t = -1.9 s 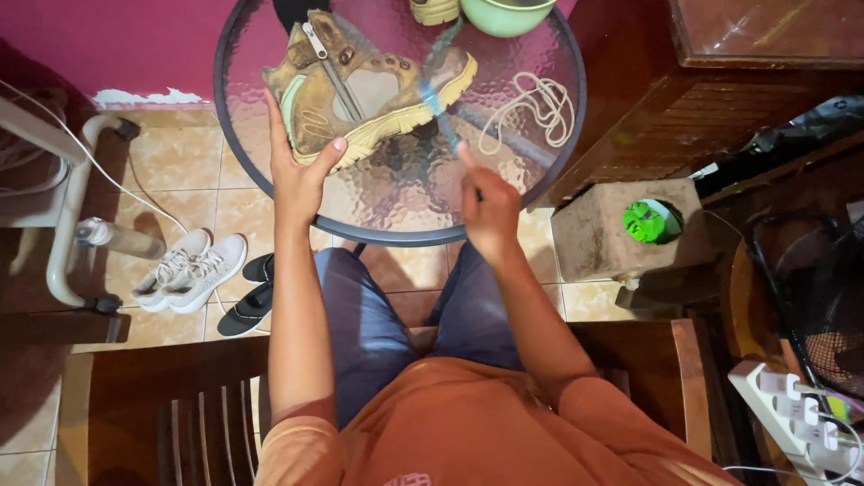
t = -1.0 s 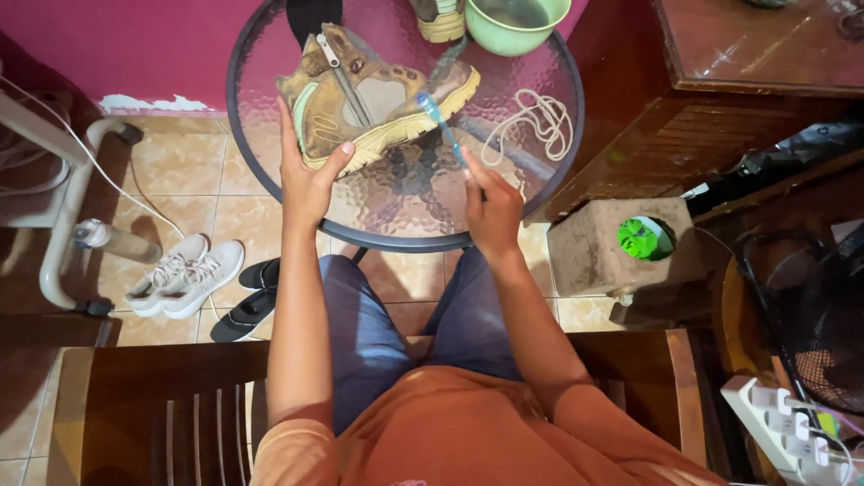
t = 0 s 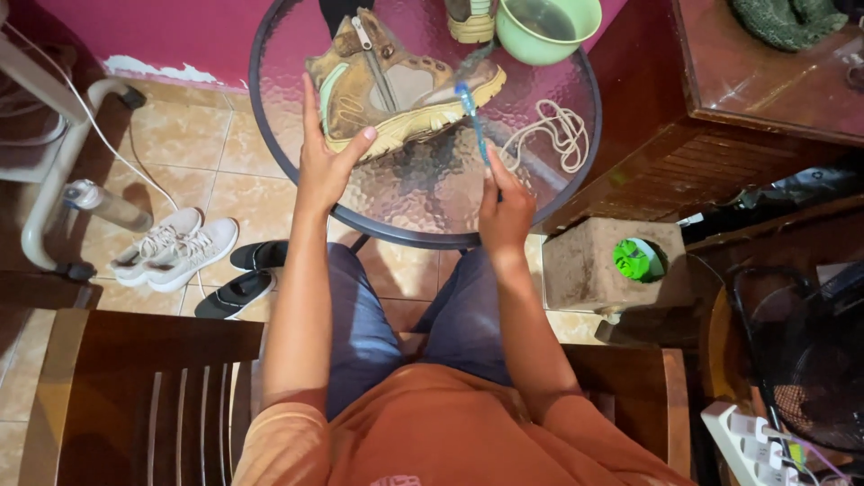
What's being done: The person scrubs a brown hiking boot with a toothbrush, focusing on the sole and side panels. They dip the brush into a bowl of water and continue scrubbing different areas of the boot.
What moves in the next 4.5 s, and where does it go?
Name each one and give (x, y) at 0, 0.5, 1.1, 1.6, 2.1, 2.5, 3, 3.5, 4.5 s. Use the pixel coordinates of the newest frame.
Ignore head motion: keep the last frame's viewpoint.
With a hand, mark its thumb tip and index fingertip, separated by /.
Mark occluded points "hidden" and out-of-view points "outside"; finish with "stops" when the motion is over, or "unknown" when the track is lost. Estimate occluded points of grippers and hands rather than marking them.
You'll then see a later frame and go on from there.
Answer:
blue toothbrush: (478, 130) (472, 131) (418, 147) (420, 146) (420, 137) (424, 144) (447, 132) (466, 124) (448, 134)
left hand: (371, 128)/(303, 74) (388, 144)/(308, 70) (386, 141)/(307, 70) (384, 141)/(308, 70) (380, 134)/(304, 72) (382, 139)/(305, 72) (382, 127)/(302, 72) stops
right hand: (490, 174)/(488, 147) (487, 178)/(486, 152) (450, 186)/(435, 161) (461, 177)/(439, 154) (452, 170)/(437, 146) (459, 173)/(444, 147) (479, 164)/(463, 141) (494, 165)/(482, 139) (479, 172)/(464, 144)

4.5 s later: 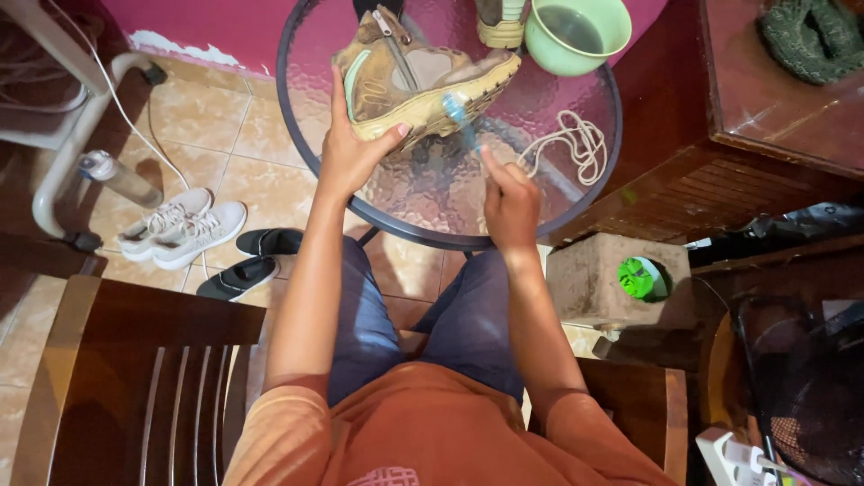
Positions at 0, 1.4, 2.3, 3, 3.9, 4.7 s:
blue toothbrush: (470, 136) (532, 123) (532, 113) (454, 138) (435, 166) (397, 166)
left hand: (405, 122)/(331, 62) (405, 129)/(332, 63) (406, 130)/(334, 63) (414, 150)/(335, 62) stops
right hand: (497, 177)/(484, 148) (543, 166)/(545, 141) (540, 153)/(540, 128) (482, 176)/(470, 150) (465, 209)/(453, 184) (438, 199)/(417, 175)

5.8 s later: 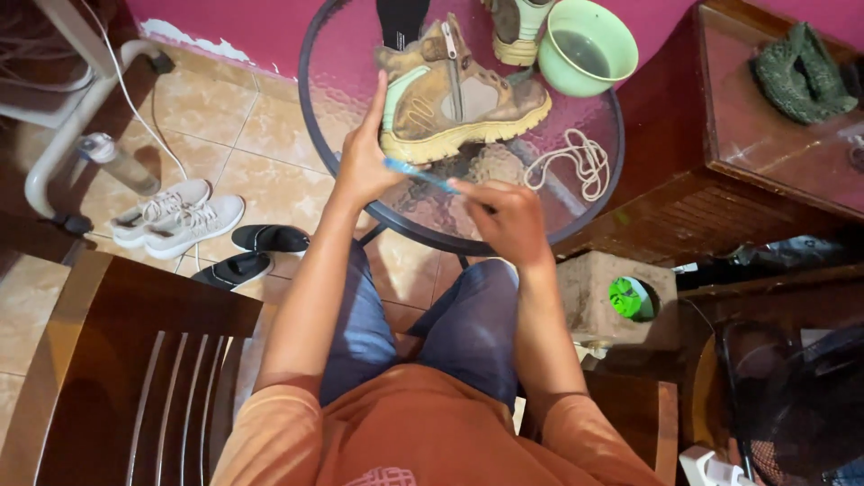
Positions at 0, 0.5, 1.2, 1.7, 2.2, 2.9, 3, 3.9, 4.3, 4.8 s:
blue toothbrush: (431, 180) (435, 165) (457, 169) (436, 150) (458, 167) (465, 170) (438, 168) (440, 179) (464, 160) (463, 154)
right hand: (469, 199)/(452, 183) (467, 194)/(456, 174) (491, 193)/(477, 176) (467, 176)/(454, 160) (493, 188)/(479, 170) (490, 188)/(482, 171) (463, 189)/(456, 171) (464, 201)/(457, 184) (483, 203)/(483, 176) (480, 199)/(482, 174)

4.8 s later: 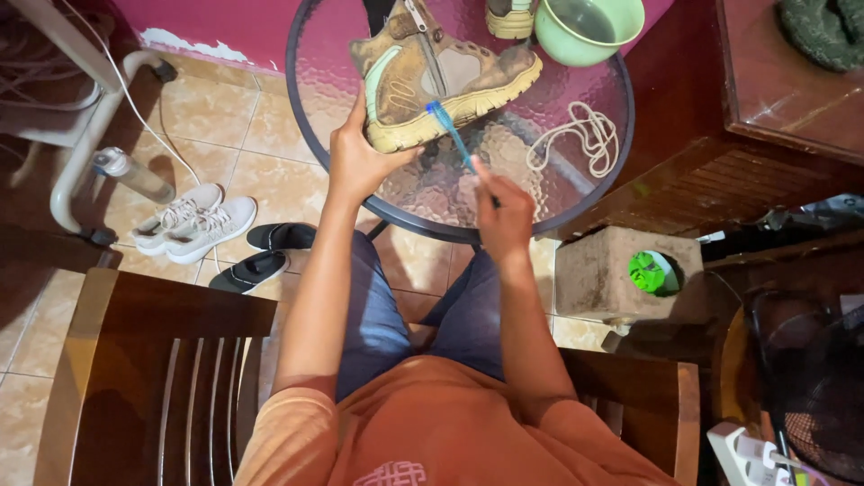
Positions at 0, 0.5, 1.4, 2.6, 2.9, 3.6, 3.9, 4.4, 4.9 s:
blue toothbrush: (456, 139) (481, 128) (452, 152) (451, 157) (436, 164) (502, 140) (466, 154) (516, 145) (540, 140)
right hand: (478, 185)/(477, 158) (497, 173)/(497, 151) (476, 195)/(465, 198) (467, 189)/(458, 183) (456, 197)/(444, 180) (511, 183)/(508, 163) (487, 195)/(478, 180) (523, 183)/(514, 182) (547, 179)/(542, 165)

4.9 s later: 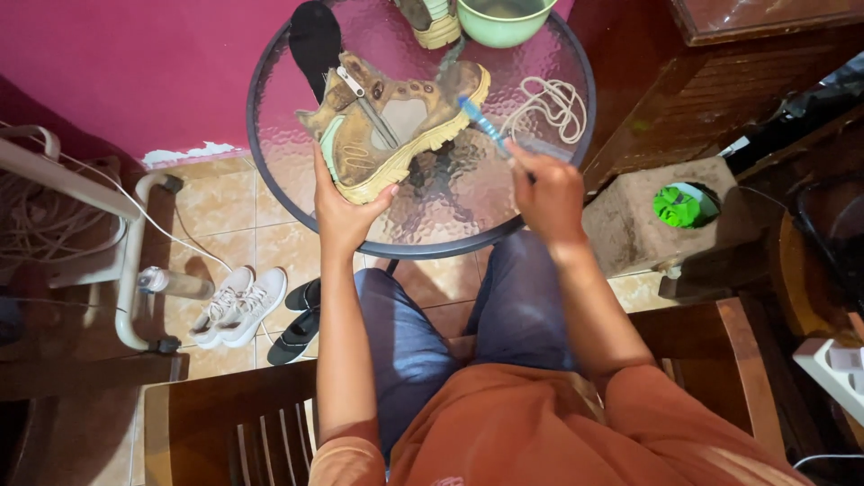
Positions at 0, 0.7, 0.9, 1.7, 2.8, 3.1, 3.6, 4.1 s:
blue toothbrush: (493, 134) (515, 118) (498, 132) (501, 127) (478, 141) (451, 136) (441, 128) (469, 126)
right hand: (513, 167)/(504, 156) (533, 150)/(528, 143) (524, 163)/(517, 152) (516, 153)/(513, 156) (494, 172)/(490, 154) (474, 175)/(463, 153) (460, 162)/(452, 142) (488, 162)/(483, 138)

